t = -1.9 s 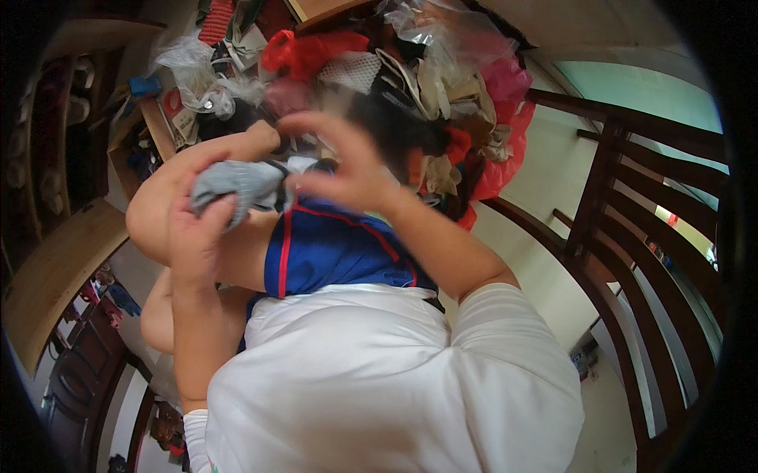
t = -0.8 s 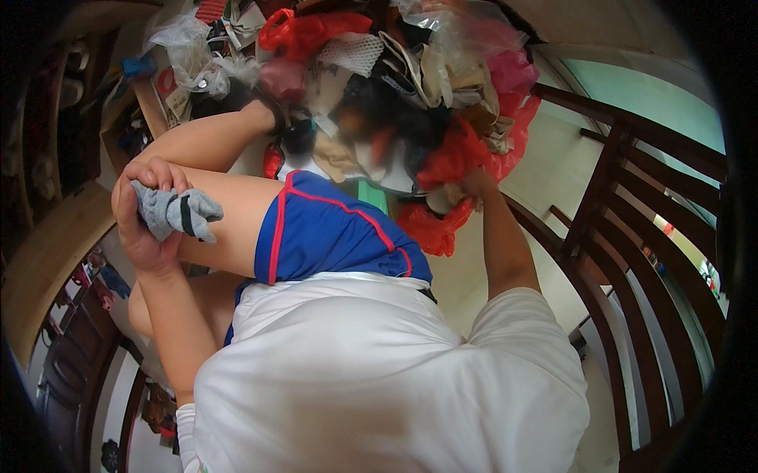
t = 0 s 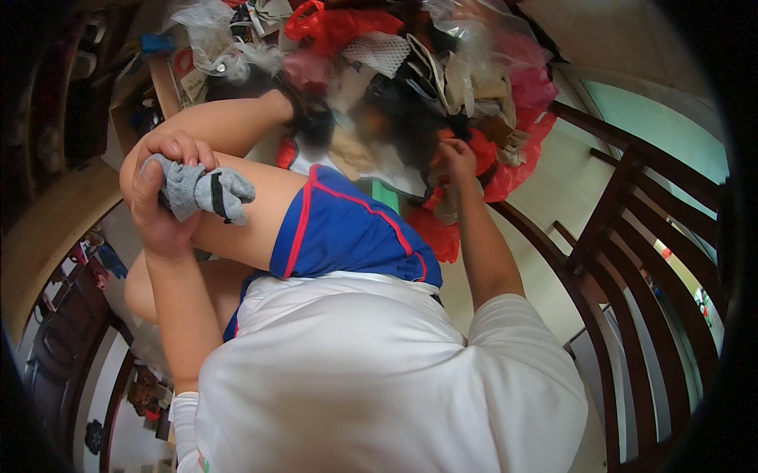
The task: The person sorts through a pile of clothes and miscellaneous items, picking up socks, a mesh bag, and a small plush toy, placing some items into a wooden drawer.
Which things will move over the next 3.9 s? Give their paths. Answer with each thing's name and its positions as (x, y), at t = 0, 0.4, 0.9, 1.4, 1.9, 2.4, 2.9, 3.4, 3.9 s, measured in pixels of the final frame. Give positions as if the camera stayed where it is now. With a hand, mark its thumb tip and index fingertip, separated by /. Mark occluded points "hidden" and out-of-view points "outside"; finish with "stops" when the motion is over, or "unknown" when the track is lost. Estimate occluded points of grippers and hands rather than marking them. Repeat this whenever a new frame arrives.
gray socks with black stripe: (201, 190) (210, 191) (205, 187) (196, 189) (185, 192) (178, 192) (201, 194) (184, 135) (191, 138)
beige work glove: (352, 151) (352, 151) (352, 151) (352, 151) (341, 143) (412, 129) (261, 93) (115, 102) (137, 84)
left hand: (151, 172)/(176, 154) (176, 177)/(191, 154) (175, 179)/(188, 151) (151, 177)/(173, 144) (134, 185)/(156, 152) (129, 190)/(145, 151) (180, 148)/(191, 102) (141, 111)/(125, 99) (148, 107)/(135, 89)
right hand: (440, 148)/(439, 145) (433, 122)/(422, 121) (383, 128)/(379, 121) (416, 143)/(420, 139) (352, 169)/(351, 154) (443, 126)/(443, 119) (349, 89)/(328, 62) (312, 89)/(299, 69) (322, 80)/(327, 79)

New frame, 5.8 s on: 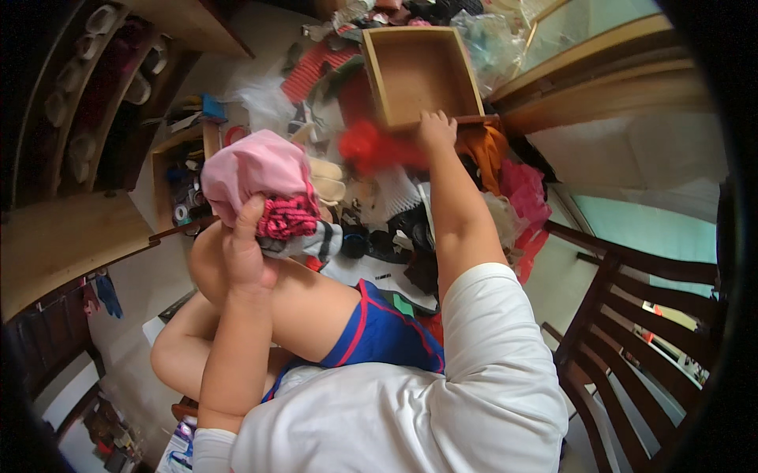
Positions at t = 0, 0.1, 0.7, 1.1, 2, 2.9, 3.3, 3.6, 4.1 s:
gray socks with black stripe: (314, 242) (321, 244) (319, 241) (310, 233) hidden (175, 250) (258, 245) (288, 231) (291, 230)
beige work glove: (326, 181) (331, 180) (325, 182) (312, 180) hidden (167, 192) (265, 214) (273, 206) (283, 196)
pink sleeve covers with ruffled cuff: (261, 183) (265, 183) (252, 191) (226, 209) (369, 230) (86, 263) (203, 215) (252, 186) (336, 107)
roomy wooden drawer: (423, 77) (421, 79) (358, 131) (355, 120) (554, 95) (397, 84) (354, 90) (331, 102) (345, 105)
left hand: (259, 200)/(244, 176) (264, 199)/(253, 172) (257, 200)/(252, 174) (235, 212)/(240, 179) (380, 236)/(361, 192) (83, 279)/(101, 239) (192, 223)/(199, 211) (246, 192)/(244, 185) (268, 193)/(268, 189)
right hand: (424, 126)/(424, 115) (418, 129)/(419, 127) (399, 171)/(397, 166) (402, 171)/(400, 157) (603, 148)/(617, 122) (406, 142)/(417, 123) (356, 145)/(358, 134) (320, 168)/(320, 141) (342, 123)/(342, 97)

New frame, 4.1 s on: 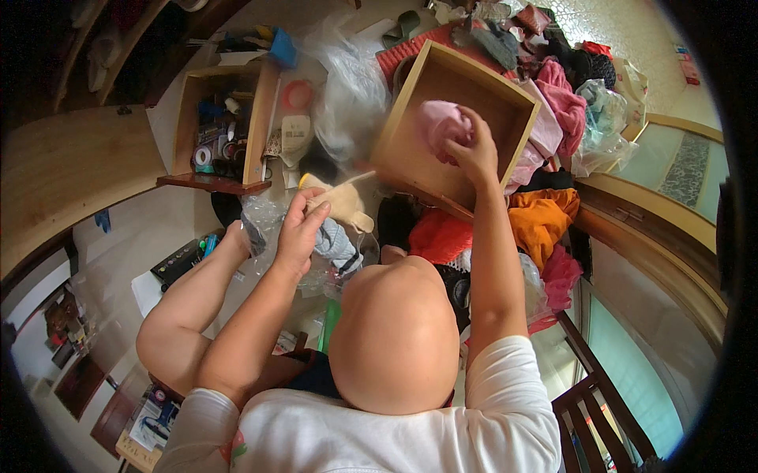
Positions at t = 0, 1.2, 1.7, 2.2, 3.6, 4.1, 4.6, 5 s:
gray socks with black stripe: (335, 246) (469, 160) (505, 168) (476, 134) (427, 101) (391, 165) (381, 189) (382, 227)
beige work glove: (339, 201) (300, 189) (311, 234) (324, 207) stops
pink sleeve covers with ruffled cuff: (444, 128) (387, 129) stops
roomy wooden drawer: (457, 128) (457, 128) (457, 128) (455, 130) (416, 103) stops
left hand: (327, 204)/(327, 193) (296, 207)/(292, 191) (329, 271)/(331, 252) (361, 134)/(365, 109) (316, 148)/(321, 140) (361, 185)/(354, 157) (371, 200)/(372, 178) (361, 219)/(377, 207)
right hand: (441, 148)/(453, 116) (464, 166)/(466, 144) (499, 174)/(514, 170) (494, 172)/(512, 167) (436, 93)/(427, 78) (399, 150)/(397, 145) (398, 174)/(396, 173) (386, 207)/(384, 212)

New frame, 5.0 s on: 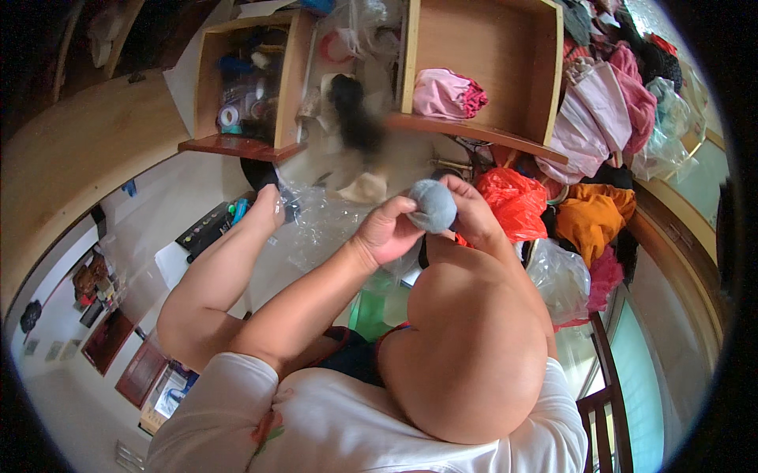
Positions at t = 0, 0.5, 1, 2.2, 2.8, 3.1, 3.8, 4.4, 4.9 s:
gray socks with black stripe: (432, 206) (338, 198) (382, 231) hidden (341, 249) (336, 250) (331, 225) (333, 238) hidden
pink folding umbrella: (590, 121) (590, 121) (590, 121) (590, 121) (599, 141) (620, 135) (620, 135) (590, 130) (602, 158)
black sock: hidden hidden (384, 189) (370, 242) (368, 225) (363, 226) (353, 199) (363, 210) (360, 217)
left hand: (413, 203)/(431, 187) (318, 180)/(335, 176) (399, 199)/(384, 162) (368, 256)/(370, 227) (369, 238)/(371, 197) (365, 240)/(369, 201) (357, 210)/(354, 178) (363, 223)/(374, 165) (359, 230)/(370, 175)
right hand: (440, 186)/(438, 191) (374, 147)/(364, 136) (404, 209)/(400, 189) (534, 164)/(538, 155) (598, 210)/(607, 202) (584, 96)/(592, 75) (534, 234)/(537, 223) (569, 121)/(570, 115) (569, 171)/(586, 149)

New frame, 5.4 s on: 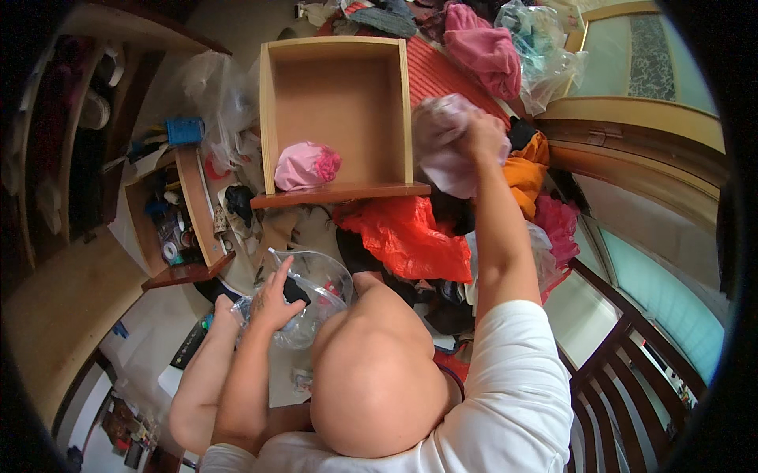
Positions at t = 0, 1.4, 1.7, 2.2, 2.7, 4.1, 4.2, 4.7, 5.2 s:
gray socks with black stripe: hidden (415, 454) (427, 447) (415, 422) (389, 439) (339, 451) (335, 450) (333, 455) (340, 450)
pink folding umbrella: (456, 142) (479, 349) (545, 364) (522, 401) (508, 451) (592, 394) stops
black sock: (294, 291) (448, 433) (467, 425) (448, 410) (419, 432) (340, 453) (338, 452) (331, 452) (343, 441)
red cloth: hidden (496, 323) (496, 323) (496, 323) (496, 323) (496, 323) (496, 323) (496, 333) (483, 362)
left hand: (300, 304)/(289, 257) (462, 445)/(480, 386) (465, 438)/(516, 378) (454, 423)/(477, 384) (431, 449)/(450, 410) outside/(346, 437) outside/(343, 434) outside/(337, 429) outside/(343, 409)
right hand: (467, 124)/(467, 110) (485, 350)/(481, 323) (530, 352)/(527, 332) (539, 371)/(537, 353) (541, 418)/(539, 412) (593, 405)/(594, 400) (582, 407)/(582, 403) (479, 324)/(499, 308) (486, 355)/(488, 348)

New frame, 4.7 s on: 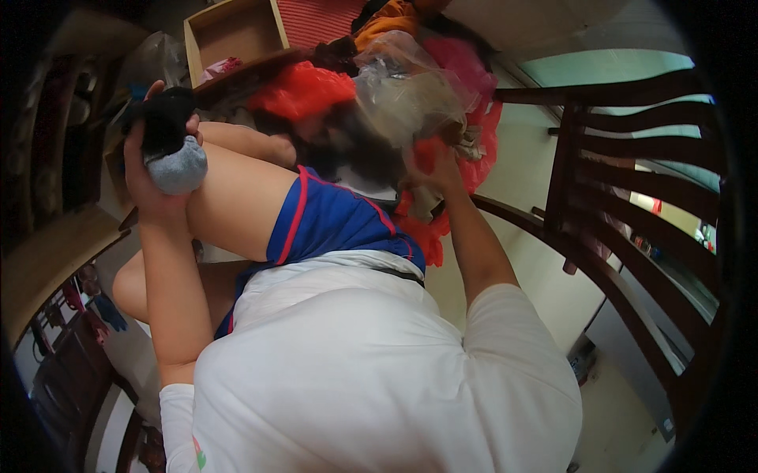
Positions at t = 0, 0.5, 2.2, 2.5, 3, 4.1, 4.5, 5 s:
gray socks with black stripe: (178, 167) (181, 150) (178, 156) (177, 158) (187, 151) (212, 144) stops
black sock: (162, 119) (170, 101) (168, 113) (166, 114) (178, 105) (199, 95) (188, 103) (197, 99)
black folding umbrella: hidden hidden (372, 134) (372, 134) (380, 143) (475, 195) (501, 253) (608, 257)
tan cloth: (420, 196) (449, 234) hidden hidden hidden hidden hidden hidden
red cloth: (428, 154) (438, 204) (398, 171) (398, 171) hidden hidden hidden hidden
left hand: (135, 124)/(166, 81) (144, 103)/(174, 71) (139, 116)/(172, 82) (137, 116)/(172, 84) (144, 116)/(175, 87) (171, 94)/(197, 60) (161, 106)/(183, 72) (169, 102)/(195, 67)
right hand: (419, 168)/(433, 146) (453, 216)/(456, 212) (453, 124)/(464, 108) (451, 102)/(465, 91) (381, 131)/(390, 111) (471, 209)/(477, 177) (509, 267)/(503, 238) (626, 257)/(623, 250)

